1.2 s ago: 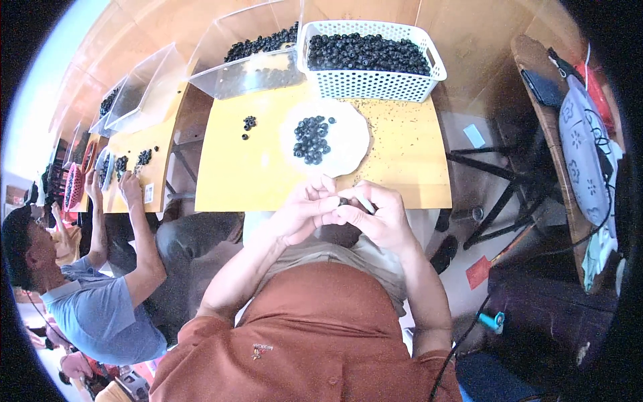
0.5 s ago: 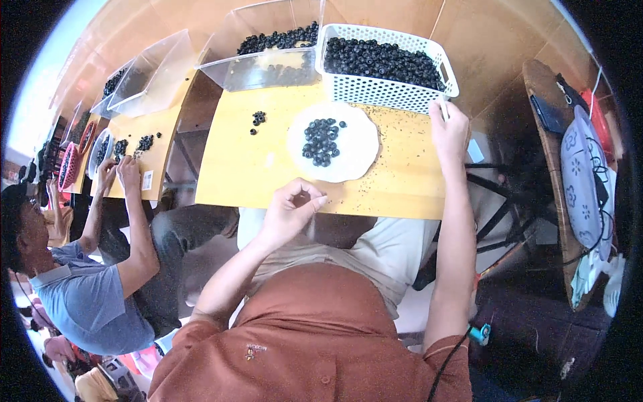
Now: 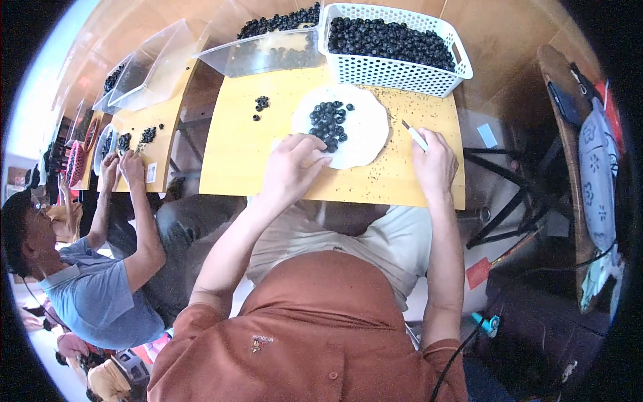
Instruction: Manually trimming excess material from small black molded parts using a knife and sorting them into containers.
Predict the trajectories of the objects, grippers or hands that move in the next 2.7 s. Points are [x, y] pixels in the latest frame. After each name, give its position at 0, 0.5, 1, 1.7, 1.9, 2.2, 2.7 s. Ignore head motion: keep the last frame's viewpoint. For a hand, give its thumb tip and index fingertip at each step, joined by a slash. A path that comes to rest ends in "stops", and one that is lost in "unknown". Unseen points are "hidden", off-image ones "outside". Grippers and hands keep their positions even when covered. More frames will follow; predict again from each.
left hand: [325, 159]/[320, 149] [330, 153]/[327, 143] [329, 152]/[328, 143] [345, 150]/[350, 142] [342, 146]/[349, 135] [346, 142]/[357, 134] [348, 137]/[357, 127]

